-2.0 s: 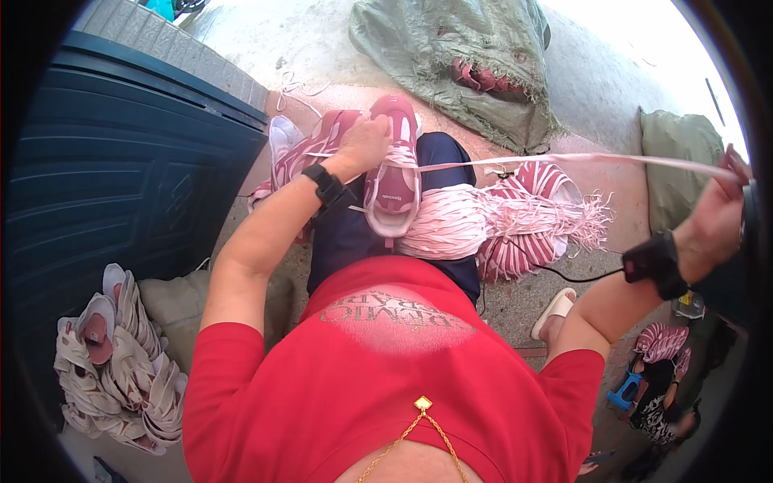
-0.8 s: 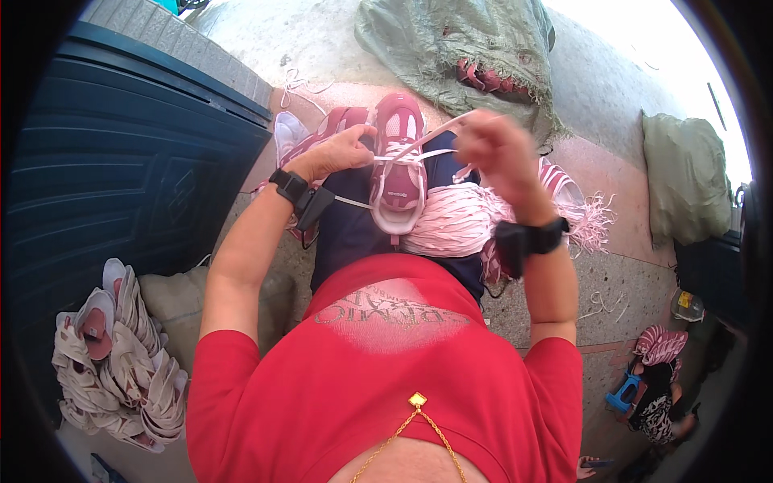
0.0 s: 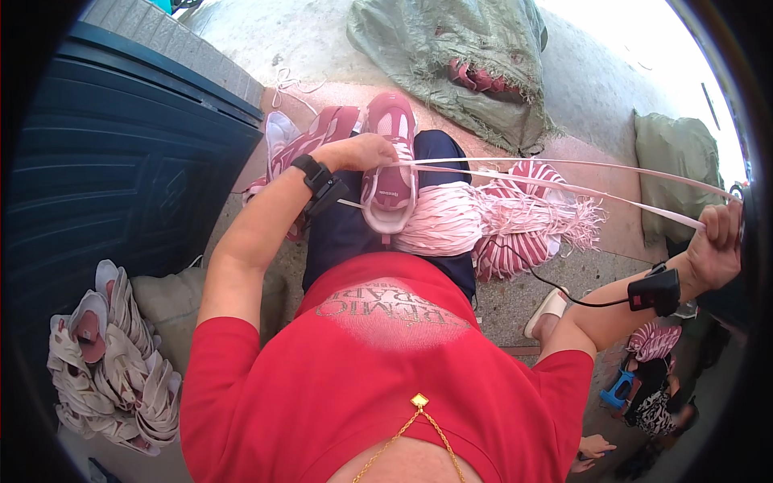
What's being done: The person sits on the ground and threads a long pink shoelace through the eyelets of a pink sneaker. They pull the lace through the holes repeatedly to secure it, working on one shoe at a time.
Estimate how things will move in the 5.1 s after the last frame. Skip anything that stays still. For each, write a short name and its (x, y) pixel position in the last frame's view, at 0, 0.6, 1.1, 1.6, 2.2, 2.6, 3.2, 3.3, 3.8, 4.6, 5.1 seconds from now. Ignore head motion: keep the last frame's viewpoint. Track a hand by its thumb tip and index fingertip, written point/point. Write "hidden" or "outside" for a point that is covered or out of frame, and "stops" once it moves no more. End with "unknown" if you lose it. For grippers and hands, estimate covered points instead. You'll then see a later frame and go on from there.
long pink shoelace: (411, 163) (383, 159) (395, 158) (395, 158) (396, 158) (398, 160) (395, 152) (395, 150) (386, 151) (389, 161) (394, 157)
left hand: (393, 165)/(391, 166) (122, 51)/(123, 60) (378, 149)/(381, 151) (379, 166)/(377, 165) (381, 168)/(382, 165) (387, 167)/(385, 160) (413, 28)/(417, 40) outside outside (353, 145)/(363, 138) (384, 165)/(391, 151)
right hand: (740, 221)/(738, 235) (423, 183)/(419, 178) (393, 208)/(398, 205) (393, 208)/(397, 205) (394, 209)/(398, 206) (409, 176)/(411, 166) (458, 122)/(447, 128) (444, 140)/(437, 148) (408, 168)/(409, 168) (406, 170)/(400, 166) (402, 168)/(401, 155)

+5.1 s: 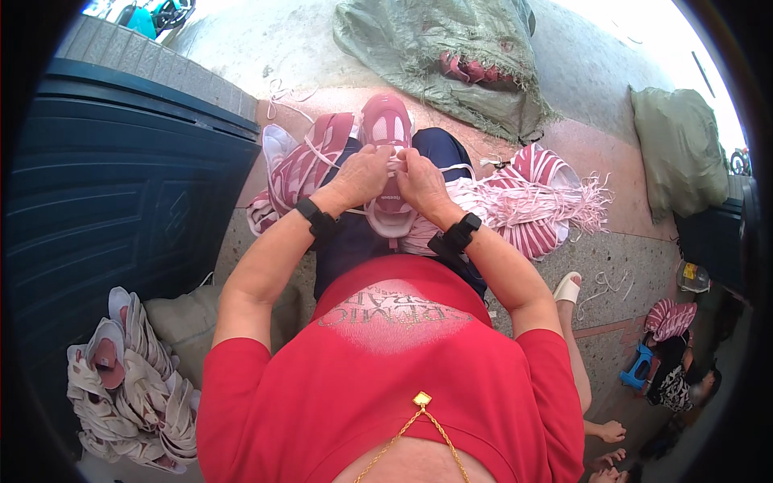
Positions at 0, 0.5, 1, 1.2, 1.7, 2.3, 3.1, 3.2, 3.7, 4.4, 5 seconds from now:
long pink shoelace: (394, 159) (395, 158) (395, 157) (395, 158) (375, 171) (389, 166) (403, 164) (406, 165) (402, 161) (391, 159) (385, 167)
left hand: (384, 169)/(390, 154) (384, 174)/(391, 154) (385, 168)/(397, 149) (368, 160)/(383, 137) (146, 203)/(142, 185) (299, 158)/(301, 154) (398, 169)/(396, 163) (400, 166)/(397, 162) (389, 172)/(391, 167) (379, 157)/(373, 155) (325, 185)/(331, 176)
right hand: (403, 170)/(400, 157) (400, 176)/(397, 165) (401, 178)/(401, 169) (395, 187)/(393, 174) (410, 215)/(407, 201) (552, 154)/(558, 148) (417, 166)/(418, 157) (418, 166)/(418, 157) (412, 158)/(416, 151) (402, 162)/(400, 157) (405, 166)/(404, 160)

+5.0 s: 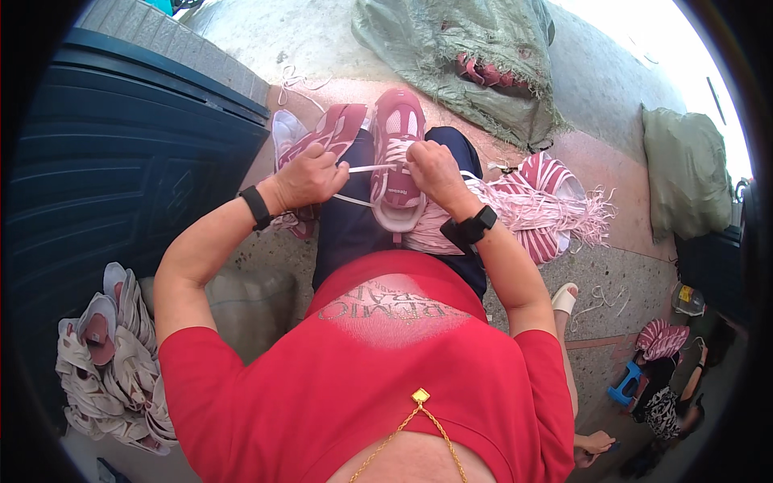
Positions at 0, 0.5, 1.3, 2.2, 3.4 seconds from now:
left hand: (334, 174)/(340, 166) (377, 172)/(376, 164) (308, 95)/(317, 97) (237, 65)/(245, 61) (382, 167)/(378, 165)
right hand: (415, 162)/(415, 156) (428, 177)/(436, 174) (516, 119)/(506, 114) (454, 156)/(461, 157) (436, 179)/(436, 181)

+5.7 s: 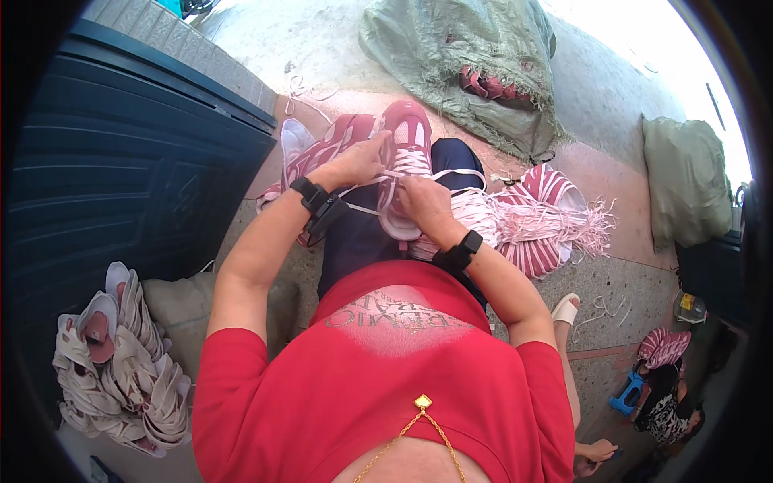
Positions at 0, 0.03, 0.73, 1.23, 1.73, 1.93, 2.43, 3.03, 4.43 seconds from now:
long pink shoelace: (408, 168) (408, 168) (404, 164) (447, 173) (412, 167) (411, 166) (411, 169) (411, 168) (414, 163)
left hand: (383, 166)/(387, 130) (383, 166)/(387, 130) (384, 150)/(380, 136) (446, 180)/(454, 176) (277, 96)/(280, 102) (341, 128)/(345, 139) (377, 177)/(372, 182) (393, 189)/(382, 179) (433, 134)/(427, 128)
right hand: (403, 193)/(407, 188) (401, 193)/(406, 187) (426, 165)/(437, 175) (682, 94)/(674, 120) (639, 163)/(635, 162) (647, 163)/(644, 164) (467, 187)/(462, 187) (439, 187)/(439, 189) (428, 191)/(427, 183)

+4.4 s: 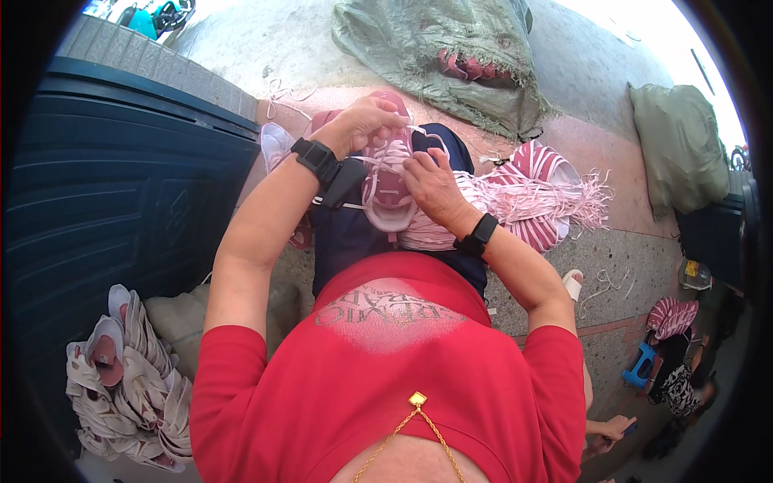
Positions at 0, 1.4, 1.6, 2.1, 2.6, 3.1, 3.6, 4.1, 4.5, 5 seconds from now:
left hand: (408, 121)/(401, 116) (337, 168)/(338, 161) (354, 162)/(351, 175) (394, 158)/(388, 156) (366, 94)/(376, 104) (326, 130)/(335, 125) (362, 175)/(365, 166) (236, 74)/(244, 73) (357, 183)/(357, 183) (369, 183)/(365, 185)
right hand: (408, 180)/(406, 172) (382, 194)/(387, 194) (437, 171)/(444, 186) (583, 142)/(564, 161) (553, 59)/(544, 70) (431, 194)/(428, 194) (426, 179)/(426, 179) (415, 183)/(415, 178) (416, 179)/(422, 178) (415, 179)/(422, 181)

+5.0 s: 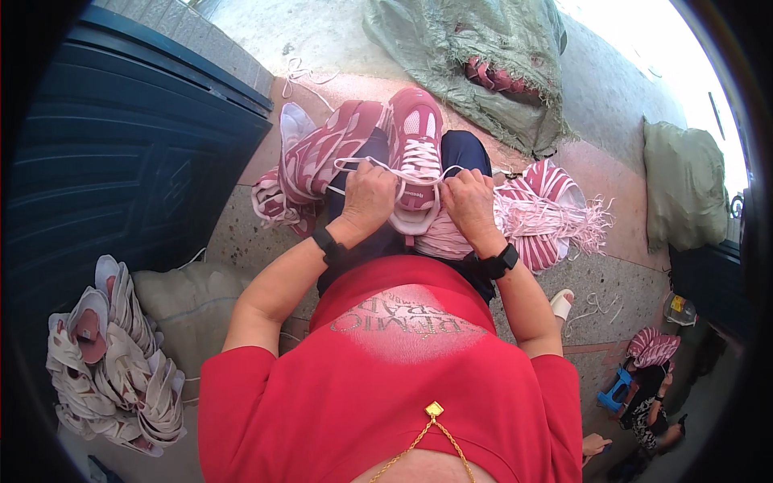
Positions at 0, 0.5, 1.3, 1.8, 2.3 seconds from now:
stack of pink sneaker uppers: (322, 147) (322, 147) (322, 147) (307, 143) (319, 140)
left hand: (395, 183)/(390, 184) (392, 193)/(390, 181) (403, 124)/(397, 116) (366, 116)/(356, 103) (389, 134)/(398, 107)
right hand: (441, 186)/(448, 190) (444, 195)/(445, 187) (466, 121)/(463, 105) (376, 461)/(362, 457) (361, 191)/(362, 176)

